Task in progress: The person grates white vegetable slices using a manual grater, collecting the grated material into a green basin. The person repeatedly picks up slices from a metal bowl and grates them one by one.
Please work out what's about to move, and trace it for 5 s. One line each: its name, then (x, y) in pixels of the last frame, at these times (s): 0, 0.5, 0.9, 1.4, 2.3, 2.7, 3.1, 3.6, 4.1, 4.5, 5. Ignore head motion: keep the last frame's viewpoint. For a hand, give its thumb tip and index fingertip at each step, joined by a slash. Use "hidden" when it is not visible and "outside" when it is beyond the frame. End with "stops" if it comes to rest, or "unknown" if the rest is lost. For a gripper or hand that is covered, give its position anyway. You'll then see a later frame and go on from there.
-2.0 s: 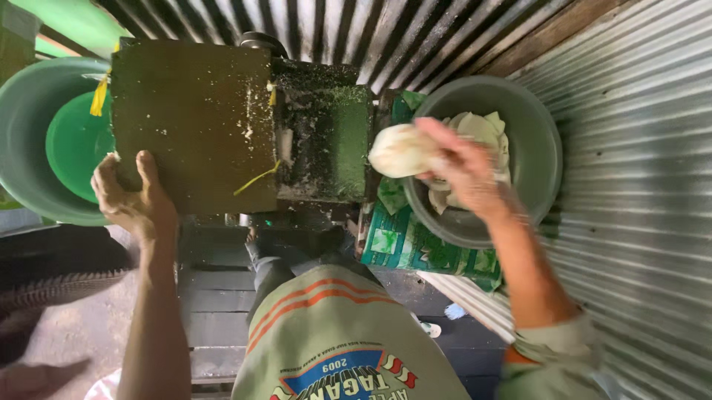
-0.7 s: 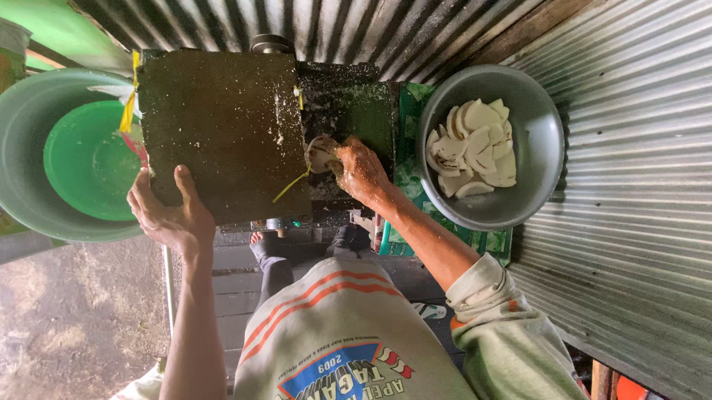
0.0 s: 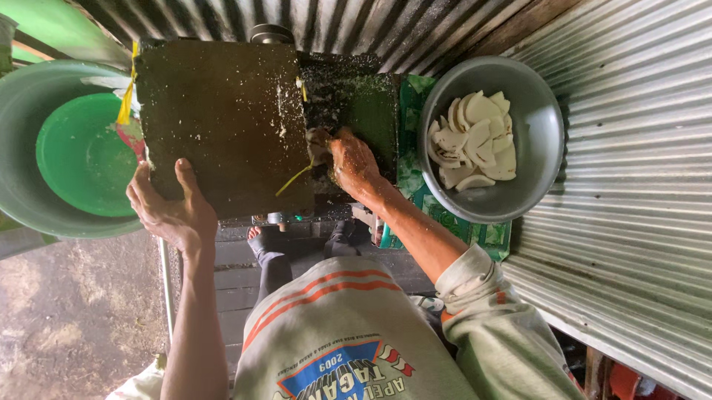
narrow white coconut slice: (475, 180) (475, 180) (475, 180) (475, 180) (475, 180) (475, 180) (475, 180) (475, 180) (475, 180) (475, 180) (497, 168)
left hand: (182, 159)/(144, 161) (181, 160)/(147, 164) (180, 161)/(144, 163) (180, 162)/(146, 166) (181, 161)/(146, 164) (185, 161)/(148, 164) (183, 163)/(148, 163) (176, 186)/(167, 168) (181, 186)/(182, 172) (178, 180)/(182, 168) (164, 171)/(159, 163)
right hand: (339, 151)/(339, 155) (332, 143)/(333, 143) (339, 149)/(336, 140) (334, 138)/(337, 122) (338, 127)/(320, 137) (338, 119)/(326, 132) (328, 122)/(331, 130) (458, 137)/(457, 129) (496, 190)/(496, 169) (492, 190)/(495, 174) (505, 174)/(502, 164)

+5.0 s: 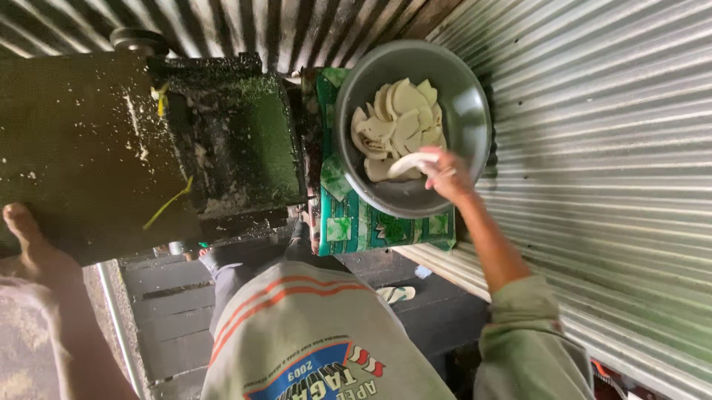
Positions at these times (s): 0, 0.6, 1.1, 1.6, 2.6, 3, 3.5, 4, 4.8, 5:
narrow white coconut slice: (413, 162) (251, 150) (216, 155) (205, 159) (215, 149) (207, 147) (197, 154) stops
left hand: (13, 225)/(16, 215) (3, 216)/outside (7, 213)/outside (5, 212)/outside (2, 213)/outside (3, 209)/outside outside (1, 215)/outside stops
right hand: (422, 167)/(418, 157) (273, 157)/(262, 139) (234, 151)/(223, 147) (227, 160)/(228, 163) (236, 152)/(233, 152) (214, 156)/(211, 141) (209, 157)/(204, 151) (214, 157)/(214, 154) (227, 154)/(229, 158) (226, 152)/(230, 156)

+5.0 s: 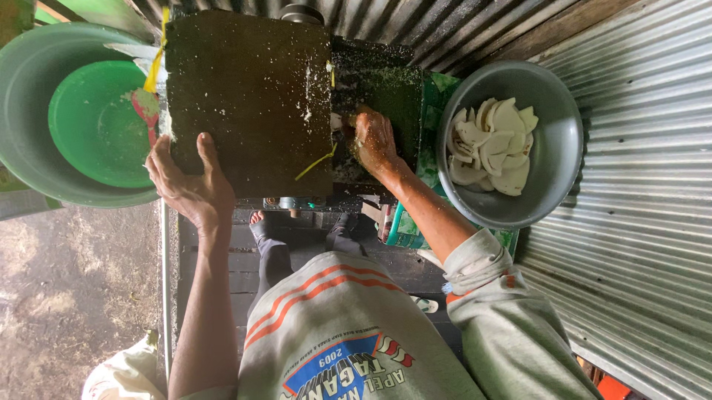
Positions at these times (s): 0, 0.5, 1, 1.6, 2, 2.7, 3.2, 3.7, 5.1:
brown-speckled white coconut slice: hidden hidden hidden hidden hidden hidden (517, 156) (528, 125) (368, 142)
curved white coconut slice: hidden hidden hidden hidden hidden hidden (542, 166) (579, 147) (352, 122)
left hand: (204, 134)/(169, 137) (203, 134)/(170, 136) (203, 133)/(169, 135) (205, 132)/(169, 136) (204, 138)/(171, 139) (193, 159)/(198, 158) (214, 153)/(206, 153) (208, 149)/(182, 145) (203, 135)/(168, 136)
right hand: (362, 126)/(365, 131) (368, 128)/(361, 128) (361, 124)/(356, 124) (360, 116)/(356, 119) (358, 112)/(362, 120) (504, 170)/(512, 155) (516, 173)/(515, 166) (560, 156)/(570, 125) (372, 144)/(377, 121)

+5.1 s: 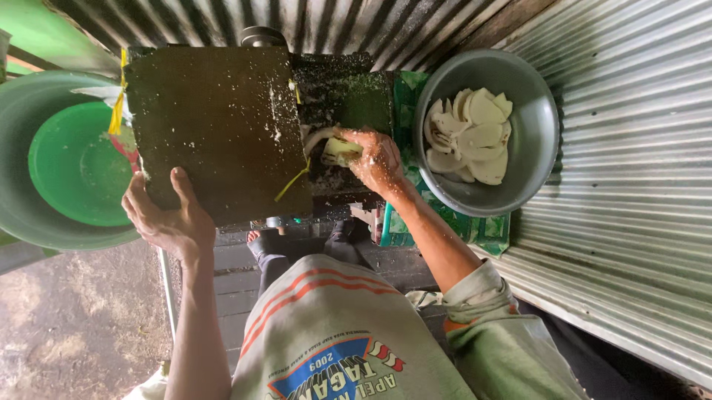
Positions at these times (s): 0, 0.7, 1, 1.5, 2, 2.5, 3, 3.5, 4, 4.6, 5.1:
brown-speckled white coconut slice: (343, 151) (321, 102) (314, 111) (311, 115) (309, 118) (313, 123) (310, 122) (309, 122) stops
right hand: (347, 153)/(349, 130) (342, 98)/(334, 88) (334, 114)/(332, 100) (334, 107)/(336, 112) (331, 111)/(331, 118) (337, 116)/(326, 117) (338, 116)/(338, 116) (339, 110)/(344, 114) (333, 107)/(337, 115) (330, 114)/(332, 117) (324, 108)/(317, 118)

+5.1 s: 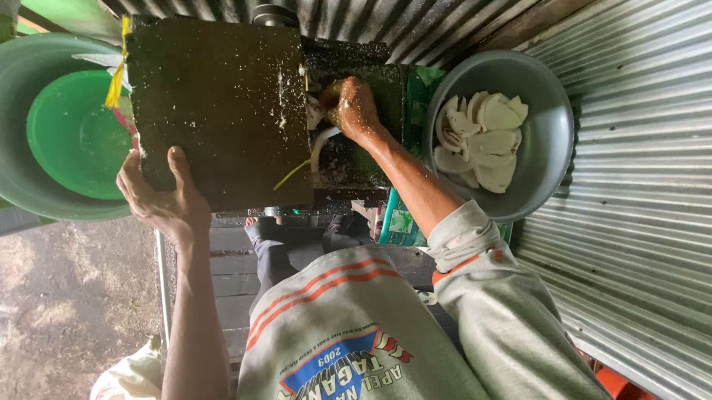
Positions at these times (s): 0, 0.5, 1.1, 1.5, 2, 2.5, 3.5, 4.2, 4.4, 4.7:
curved white coconut slice: (322, 138) (322, 138) (326, 143) (337, 152) (353, 120) (329, 104) (328, 96) (324, 100) (323, 100) (326, 94)
right hand: (335, 95)/(327, 106) (336, 89)/(335, 93) (339, 141)/(343, 132) (350, 150)/(347, 141) (385, 119)/(362, 108) (348, 102)/(345, 98) (349, 99)/(356, 103) (344, 104)/(352, 105) (338, 107)/(347, 108) (349, 91)/(344, 75)

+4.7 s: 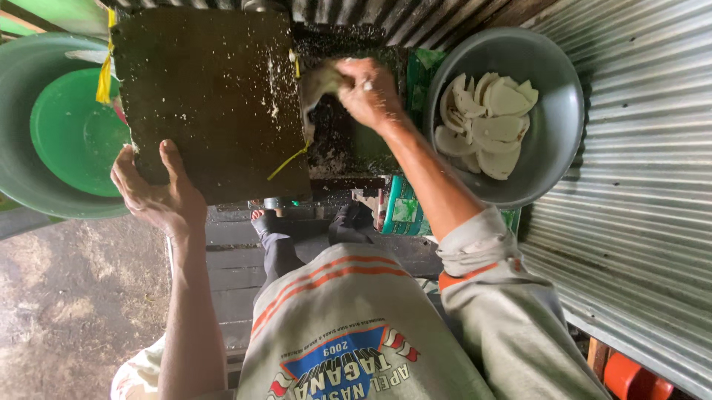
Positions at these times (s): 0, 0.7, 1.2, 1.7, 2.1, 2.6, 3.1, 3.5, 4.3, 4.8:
curved white coconut slice: (319, 84) (327, 126) (321, 128) (322, 125) (326, 81) (316, 84) (324, 147) (327, 122) (318, 107) (316, 105)
right hand: (344, 81)/(339, 65) (345, 137)/(352, 139) (341, 148)/(346, 142) (336, 132)/(335, 129) (349, 79)/(347, 66) (337, 85)/(336, 79) (342, 148)/(330, 130) (337, 115)/(335, 105) (340, 115)/(342, 122) (335, 109)/(338, 115)

